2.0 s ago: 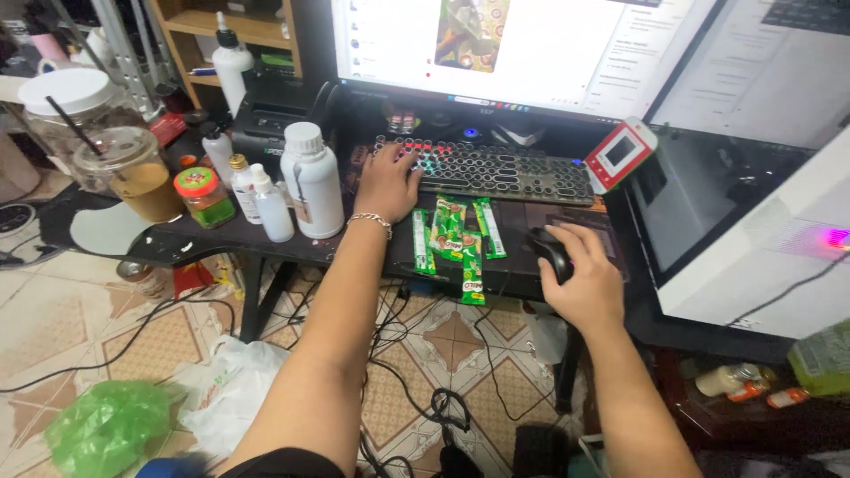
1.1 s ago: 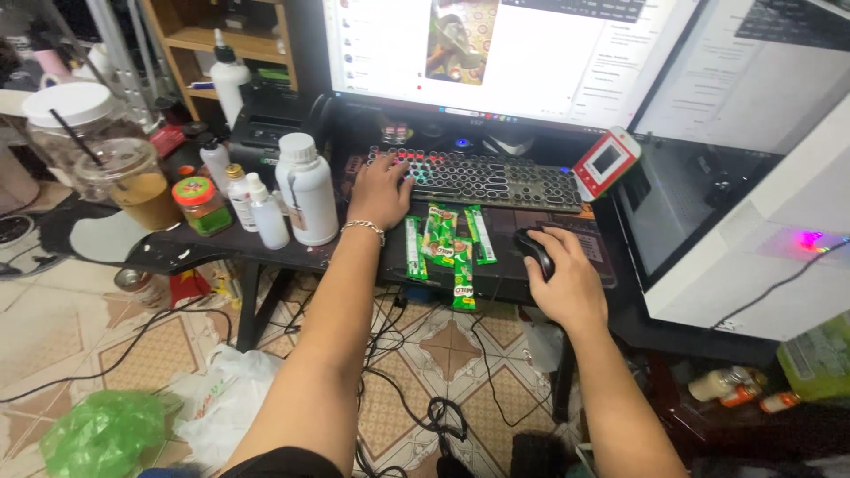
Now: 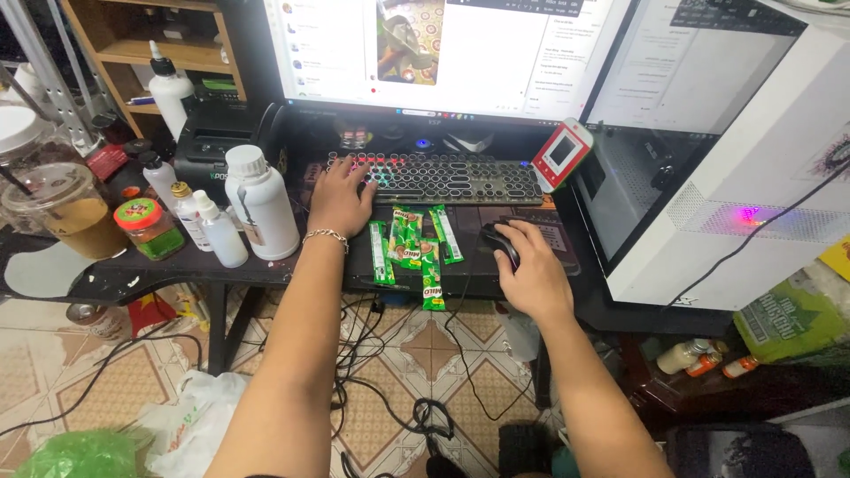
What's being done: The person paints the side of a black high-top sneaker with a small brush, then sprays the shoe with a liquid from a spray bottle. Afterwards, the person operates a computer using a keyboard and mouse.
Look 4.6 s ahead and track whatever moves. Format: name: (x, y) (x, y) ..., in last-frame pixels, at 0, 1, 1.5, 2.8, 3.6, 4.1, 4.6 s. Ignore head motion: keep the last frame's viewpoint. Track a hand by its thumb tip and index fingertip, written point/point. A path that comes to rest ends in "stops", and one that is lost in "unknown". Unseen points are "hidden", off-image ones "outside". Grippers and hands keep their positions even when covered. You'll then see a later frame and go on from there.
left hand: (374, 182)/(368, 165) (378, 183)/(370, 176) (374, 184)/(369, 185) (375, 182)/(370, 176) stops
right hand: (498, 253)/(497, 230) (490, 248)/(497, 218) (408, 197)/(414, 176) (494, 251)/(495, 230) stops

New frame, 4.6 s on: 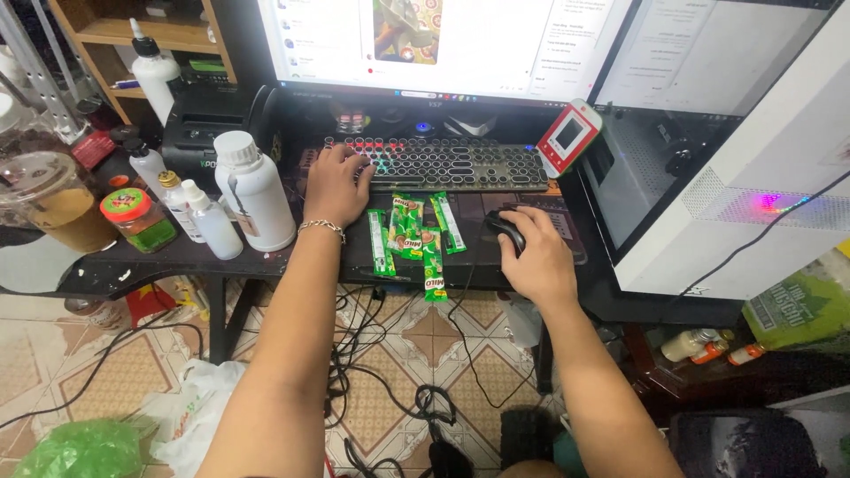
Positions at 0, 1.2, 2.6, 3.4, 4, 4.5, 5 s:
right hand: (503, 237)/(502, 217) (497, 237)/(499, 217) (498, 238)/(499, 217) (497, 240)/(500, 217) (471, 209)/(474, 189) (409, 177)/(410, 156) (406, 184)/(403, 177)

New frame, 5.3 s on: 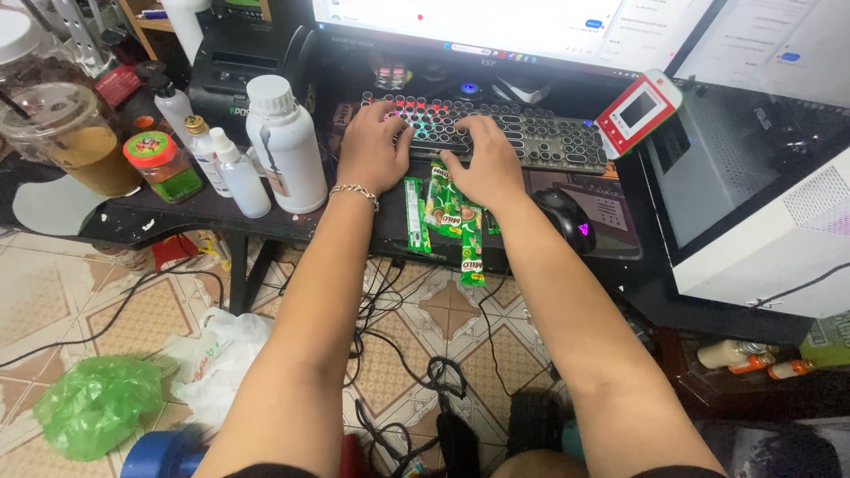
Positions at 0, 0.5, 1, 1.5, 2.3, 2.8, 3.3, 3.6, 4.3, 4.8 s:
black computer mouse: (566, 219) (558, 219) (550, 219) (553, 219) (552, 218) (550, 218) (536, 219) (561, 221) stops
left hand: (409, 130)/(403, 133) (412, 131)/(407, 108) (412, 132)/(404, 110) (413, 132)/(404, 112) (413, 134)/(404, 113) (413, 131)/(402, 114) (407, 133)/(404, 127) (407, 131)/(403, 127) (411, 140)/(409, 137) (409, 131)/(412, 124)
right hand: (445, 157)/(455, 128) (529, 163)/(539, 149) (545, 226)/(547, 201) (547, 227)/(549, 202) (548, 227)/(549, 202) (546, 227)/(547, 202) (520, 210)/(526, 182) (446, 161)/(454, 129) (458, 157)/(455, 141) (460, 158)/(443, 138)

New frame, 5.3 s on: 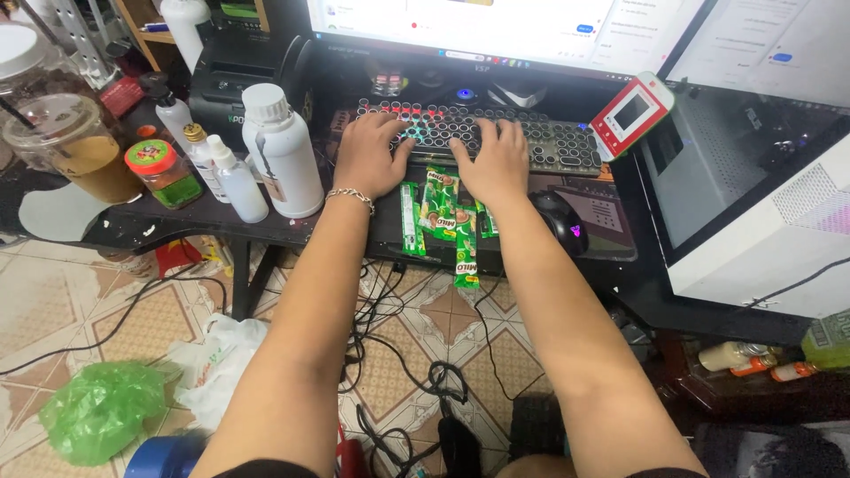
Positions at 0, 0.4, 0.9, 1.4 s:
black computer mouse: (559, 222) (559, 222) (556, 214) (547, 209)
right hand: (453, 140)/(479, 122) (478, 148)/(492, 136) (542, 203)/(551, 184) (549, 216)/(550, 194)

